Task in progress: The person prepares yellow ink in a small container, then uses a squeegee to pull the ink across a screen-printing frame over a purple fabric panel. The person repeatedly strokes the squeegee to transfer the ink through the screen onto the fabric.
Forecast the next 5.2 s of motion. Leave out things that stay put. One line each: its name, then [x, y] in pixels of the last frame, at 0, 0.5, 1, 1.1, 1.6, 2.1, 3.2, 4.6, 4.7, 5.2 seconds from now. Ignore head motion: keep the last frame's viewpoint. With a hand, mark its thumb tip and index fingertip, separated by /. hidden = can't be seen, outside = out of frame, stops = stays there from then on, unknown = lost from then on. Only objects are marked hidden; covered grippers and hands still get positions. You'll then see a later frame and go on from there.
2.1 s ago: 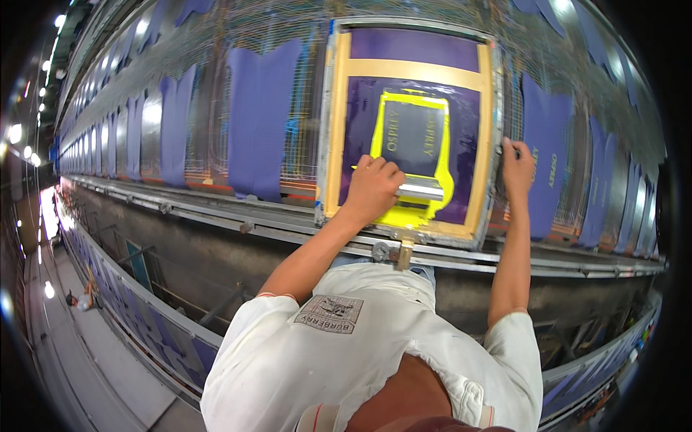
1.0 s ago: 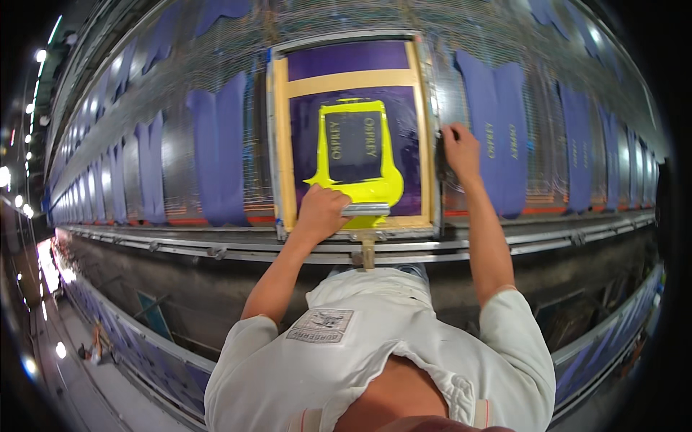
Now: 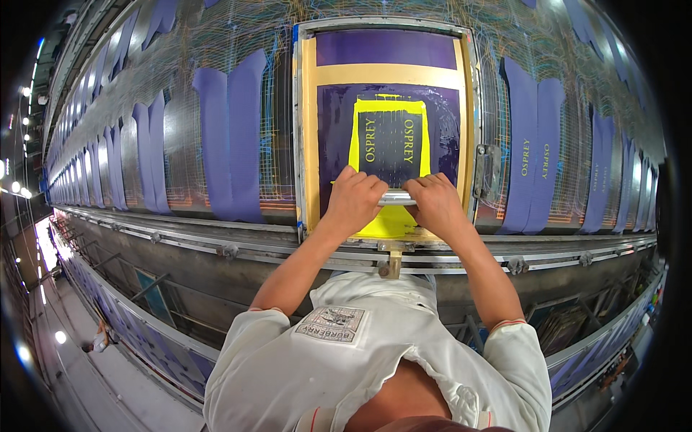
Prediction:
metal-handled squeegee: [396, 197] [399, 102] [397, 194] [395, 197] [309, 189] [238, 201] [238, 203] [221, 227] stops
screen-printing frame: [388, 132] [388, 132] [388, 132] [387, 135] [312, 128] [250, 133] stops
left hand: [377, 199]/[381, 189] [388, 112]/[382, 103] [377, 202]/[384, 189] [378, 202]/[384, 190] [299, 196]/[297, 188] [232, 205]/[228, 199] [232, 209]/[227, 199] [213, 229]/[218, 214] stops
right hand: [411, 197]/[414, 189] [411, 114]/[415, 103] [446, 172]/[454, 151] [489, 137]/[500, 134] [417, 128]/[421, 132] [327, 125]/[336, 128] [470, 249]/[475, 244] [455, 261]/[455, 261] stops

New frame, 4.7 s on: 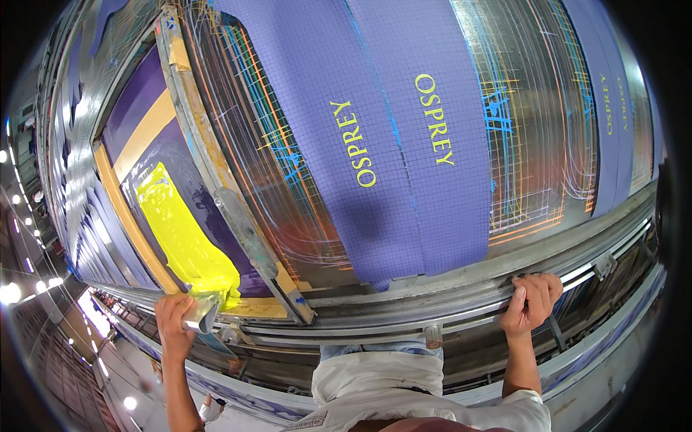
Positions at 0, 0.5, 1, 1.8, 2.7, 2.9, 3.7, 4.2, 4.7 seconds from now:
metal-handled squeegee: [201, 312] [204, 312] [210, 317] [212, 273] [183, 263] [188, 260] [149, 167] [204, 271] [148, 161]
left hand: [194, 316]/[190, 302] [194, 319]/[190, 301] [201, 319]/[199, 302] [204, 268]/[211, 267] [195, 273]/[189, 276] [195, 271]/[186, 270] [152, 184]/[145, 178] [199, 273]/[189, 268] [150, 178]/[143, 171]
right hand: [519, 287]/[519, 282] [524, 285]/[522, 279] [527, 266]/[525, 264] [499, 228]/[502, 224] [497, 226]/[500, 221] [504, 222]/[506, 218] [161, 176]/[157, 159] [220, 268]/[205, 264] [162, 164]/[159, 154]

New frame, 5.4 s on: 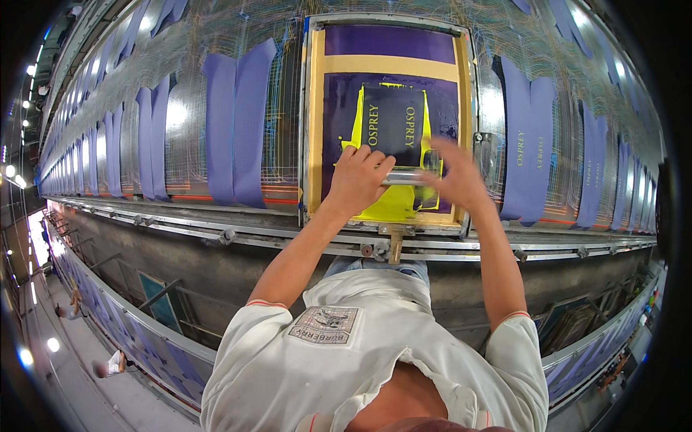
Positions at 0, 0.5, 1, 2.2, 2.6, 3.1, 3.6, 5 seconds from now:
metal-handled squeegee: [398, 177] [396, 177] [242, 173] [246, 122] [247, 133] [249, 101] [246, 174] [162, 164]
screen-printing frame: [389, 121] [392, 117] [262, 118] [246, 123] [246, 123] [246, 123] [246, 123] [173, 138]
left hand: [381, 184]/[388, 167] [368, 184]/[374, 173] [234, 177]/[230, 173] [235, 128]/[231, 126] [235, 137]/[230, 135] [240, 111]/[233, 109] [235, 177]/[235, 167] [160, 168]/[154, 165]
right hand: [428, 169]/[436, 144] [494, 123]/[490, 133] [340, 109]/[347, 120] [262, 127]/[261, 121] [261, 137]/[260, 132] [261, 108]/[263, 103] [300, 122]/[319, 110] [207, 125]/[217, 124]

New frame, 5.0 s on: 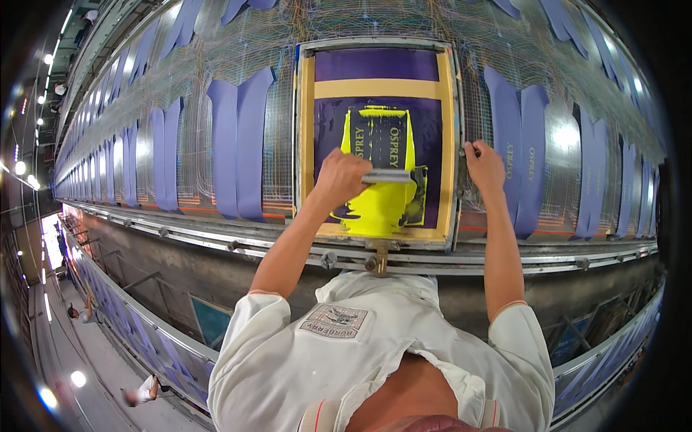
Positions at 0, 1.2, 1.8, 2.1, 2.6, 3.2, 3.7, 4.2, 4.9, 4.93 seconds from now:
metal-handled squeegee: [381, 176] [387, 102] [389, 192] [386, 195] [309, 181] [252, 210] [245, 121] [252, 182] [254, 118] [253, 120]
screen-printing frame: [376, 140] [377, 136] [377, 136] [380, 137] [309, 133] [263, 140] [241, 141] stops
left hand: [372, 180]/[363, 174] [374, 111]/[368, 106] [369, 186]/[370, 186] [367, 195]/[369, 190] [300, 189]/[296, 179] [245, 213]/[239, 207] [244, 131]/[238, 124] [242, 180]/[238, 177] [247, 128]/[241, 122] [247, 131]/[241, 125]
right hand: [464, 141]/[469, 143] [401, 112]/[407, 107] [401, 196]/[402, 180] [474, 137]/[482, 137] [397, 121]/[405, 127] [333, 129]/[342, 137] [254, 116]/[267, 106] [263, 184]/[262, 175] [261, 124]/[263, 118] [261, 127]/[263, 121]

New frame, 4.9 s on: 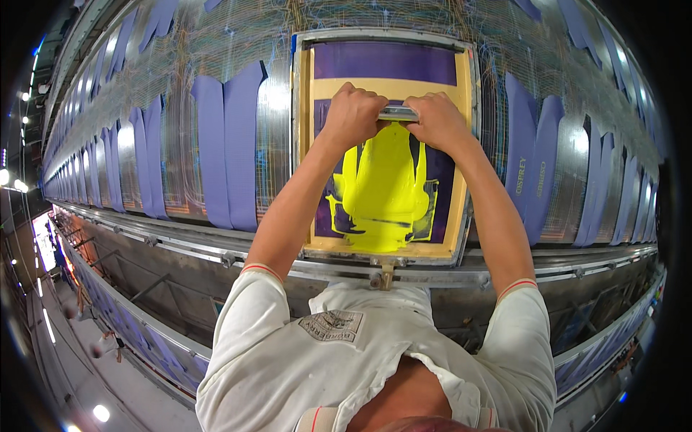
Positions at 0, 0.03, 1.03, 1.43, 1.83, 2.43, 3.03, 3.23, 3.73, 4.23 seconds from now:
metal-handled squeegee: [397, 113] [397, 116] [335, 200] [242, 202] [243, 193] [244, 135] [241, 112] [241, 114] [242, 199] [232, 201]
screen-printing frame: [384, 144] [384, 144] [330, 134] [243, 144] [247, 145] [239, 144] [239, 144] [239, 144] [239, 144] [258, 141]
left hand: [383, 124]/[377, 115] [383, 128]/[378, 119] [311, 206]/[315, 196] [233, 207]/[230, 200] [238, 197]/[229, 188] [236, 147]/[229, 139] [234, 127]/[226, 119] [235, 123]/[227, 117] [233, 200]/[231, 192] [224, 204]/[219, 197]
right hand: [407, 124]/[411, 117] [407, 128]/[411, 120] [438, 139]/[444, 147] [325, 131]/[337, 138] [325, 135]/[338, 137] [257, 146]/[256, 136] [251, 123]/[253, 115] [252, 121]/[253, 112] [250, 202]/[250, 187] [319, 128]/[332, 137]

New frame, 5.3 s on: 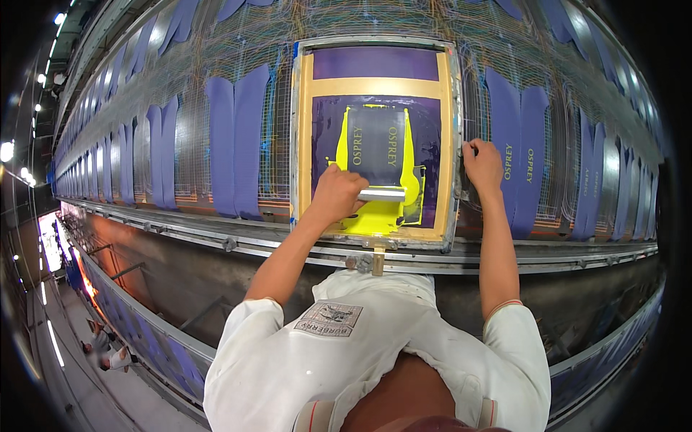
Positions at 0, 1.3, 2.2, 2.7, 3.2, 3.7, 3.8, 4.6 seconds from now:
metal-handled squeegee: [375, 193] [386, 105] [383, 193] [291, 183] [238, 195] [243, 128] [240, 118] [247, 123]
screen-printing frame: [375, 139] [375, 135] [380, 137] [294, 134] [248, 138] [235, 140] stops
left hand: [363, 201]/[360, 191] [371, 119]/[369, 108] [364, 198]/[367, 188] [276, 188]/[280, 179] [235, 197]/[232, 193] [237, 138]/[233, 132] [239, 128]/[234, 123] [239, 132]/[236, 127]
right hand: [463, 142]/[470, 142] [399, 119]/[400, 109] [470, 138]/[479, 141] [380, 132]/[385, 135] [317, 129]/[326, 133] [255, 121]/[267, 111] [245, 122]/[253, 111] [255, 131]/[256, 123]

